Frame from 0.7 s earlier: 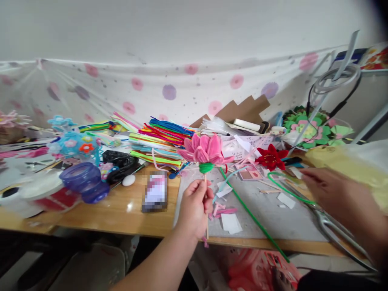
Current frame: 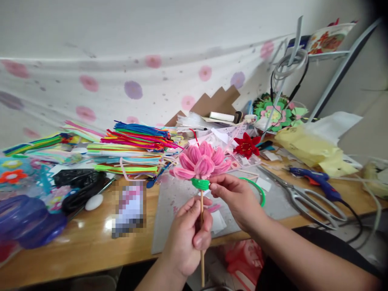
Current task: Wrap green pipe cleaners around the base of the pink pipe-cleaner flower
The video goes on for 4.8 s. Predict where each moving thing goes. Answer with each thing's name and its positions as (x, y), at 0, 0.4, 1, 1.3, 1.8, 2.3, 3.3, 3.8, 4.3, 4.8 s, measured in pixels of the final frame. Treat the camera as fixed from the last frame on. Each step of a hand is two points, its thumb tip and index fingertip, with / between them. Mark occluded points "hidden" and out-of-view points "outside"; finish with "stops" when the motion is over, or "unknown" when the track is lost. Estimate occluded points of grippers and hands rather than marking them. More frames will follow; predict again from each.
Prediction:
pink pipe-cleaner flower on a wooden stick: (201, 163) (208, 165) (215, 167) (220, 166) (219, 164) (213, 164) (211, 167) (207, 164) (201, 160) (210, 159)
green pipe cleaner: (201, 184) (207, 188) (212, 190) (215, 189) (219, 190) (214, 187) (212, 191) (208, 185) (205, 189) (213, 194)
left hand: (202, 199)/(208, 204) (211, 201)/(214, 211) (214, 201)/(216, 214) (217, 200)/(219, 214) (220, 202)/(218, 216) (218, 201)/(216, 215) (223, 204)/(220, 218) (213, 201)/(212, 216) (207, 198)/(201, 201) (213, 208)/(207, 204)
right hand: (209, 185)/(209, 183) (215, 191)/(217, 192) (220, 185)/(216, 187) (223, 188)/(223, 191) (223, 197)/(223, 195) (221, 189)/(227, 186) (219, 188)/(221, 185) (219, 190)/(218, 195) (217, 213)/(212, 214) (226, 217)/(221, 219)

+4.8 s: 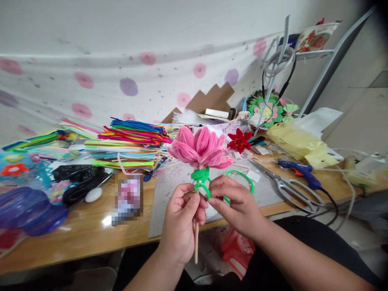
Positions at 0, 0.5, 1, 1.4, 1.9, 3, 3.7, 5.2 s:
pink pipe-cleaner flower on a wooden stick: (199, 150) (202, 153) (198, 151) (192, 151) (205, 163) (183, 154) (183, 155) (192, 158)
green pipe cleaner: (201, 180) (203, 181) (203, 181) (198, 180) (208, 187) (194, 187) (184, 182) (206, 176)
left hand: (200, 192)/(196, 190) (202, 198)/(198, 200) (198, 191)/(191, 194) (196, 192)/(188, 196) (210, 208)/(203, 198) (198, 201)/(189, 201) (188, 194)/(184, 199) (193, 191)/(191, 193)
right hand: (211, 199)/(207, 201) (206, 187)/(208, 191) (208, 193)/(209, 198) (210, 202)/(201, 197) (221, 191)/(214, 193) (200, 210)/(201, 212) (205, 203)/(199, 201) (218, 179)/(221, 186)

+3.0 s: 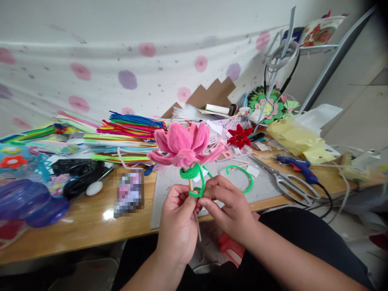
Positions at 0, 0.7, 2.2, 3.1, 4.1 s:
pink pipe-cleaner flower on a wooden stick: (185, 147) (185, 149) (194, 152) (194, 160) (183, 149)
green pipe cleaner: (196, 179) (186, 175) (208, 169) (201, 186) (215, 174)
left hand: (200, 193)/(191, 193) (190, 187)/(186, 192) (195, 184)/(193, 186) (193, 174)/(193, 194) (189, 176)/(184, 185)
right hand: (203, 202)/(203, 203) (206, 196)/(201, 193) (220, 172)/(222, 179) (207, 197)/(213, 210) (244, 181)/(246, 187)

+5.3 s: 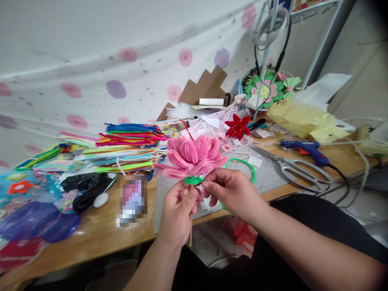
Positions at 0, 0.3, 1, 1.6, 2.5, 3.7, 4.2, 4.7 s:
pink pipe-cleaner flower on a wooden stick: (192, 159) (187, 159) (185, 162) (171, 163) (182, 163) (187, 169) (193, 170) (182, 162)
green pipe cleaner: (195, 181) (192, 183) (228, 188) (197, 188) (213, 192) (200, 197) (212, 215) (236, 241)
left hand: (197, 186)/(197, 191) (191, 180)/(193, 197) (174, 201)/(193, 203) (173, 183)/(179, 194) (182, 181)/(185, 196) (185, 182)/(189, 200) (192, 182)/(194, 200) (181, 183)/(189, 193)
right hand: (200, 186)/(204, 193) (201, 191)/(203, 200) (220, 171)/(227, 179) (193, 196)/(198, 206) (214, 203)/(216, 214) (197, 193)/(193, 199) (202, 197)/(200, 208) (219, 189)/(216, 196)

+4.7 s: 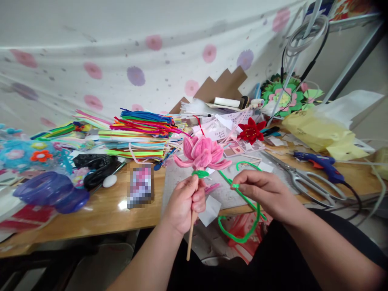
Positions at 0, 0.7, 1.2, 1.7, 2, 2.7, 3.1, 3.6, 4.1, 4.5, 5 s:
pink pipe-cleaner flower on a wooden stick: (202, 154) (194, 151) (194, 156) (195, 153) (190, 154) (204, 142) (198, 141) (196, 140) (181, 138) (197, 137) (168, 154)
green pipe cleaner: (242, 239) (283, 142) stops
green pipe cleaner: (201, 174) (198, 170) (195, 175) (193, 178) (193, 178) (201, 178) (199, 181) (197, 182) (191, 189) (196, 184) (201, 190)
left hand: (200, 175)/(204, 186) (200, 175)/(204, 181) (198, 177)/(201, 191) (197, 177)/(197, 189) (196, 178)/(199, 185) (208, 185)/(208, 196) (199, 183)/(203, 198) (191, 177)/(196, 175) (184, 175)/(187, 186) (196, 179)/(195, 181) (197, 178)/(197, 179)
right hand: (238, 186)/(234, 192) (210, 173)/(203, 171) (203, 177)/(202, 179) (201, 184)/(198, 190) (204, 179)/(202, 179) (201, 182)/(202, 181) (201, 182)/(201, 182) (200, 186)/(201, 187) (198, 194)/(198, 186) (204, 183)/(202, 185) (212, 188)/(204, 188)

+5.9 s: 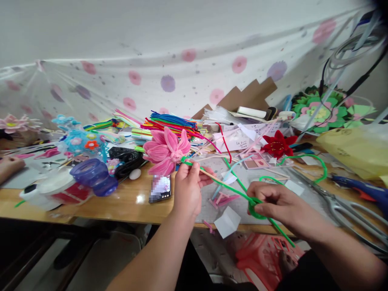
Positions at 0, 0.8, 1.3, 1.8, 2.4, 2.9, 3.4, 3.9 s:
pink pipe-cleaner flower on a wooden stick: (167, 151) (165, 150) (209, 136) (237, 150) (214, 150) (209, 153) (210, 145) (198, 148)
green pipe cleaner: (252, 205) (275, 162) (273, 174) (270, 180) (238, 192) (229, 226) (261, 208) (291, 247)
left hand: (198, 160)/(196, 166) (194, 155)/(191, 160) (210, 167)/(209, 174) (233, 182)/(230, 190) (223, 179)/(225, 178) (225, 178)/(221, 185) (217, 180)/(214, 179) (211, 175)/(204, 182)
right hand: (253, 205)/(274, 212) (318, 165)/(327, 159) (310, 181)/(296, 179) (239, 180)/(237, 185) (247, 203)/(243, 208) (245, 239)/(236, 240) (274, 213)/(269, 216) (302, 196)/(294, 197)

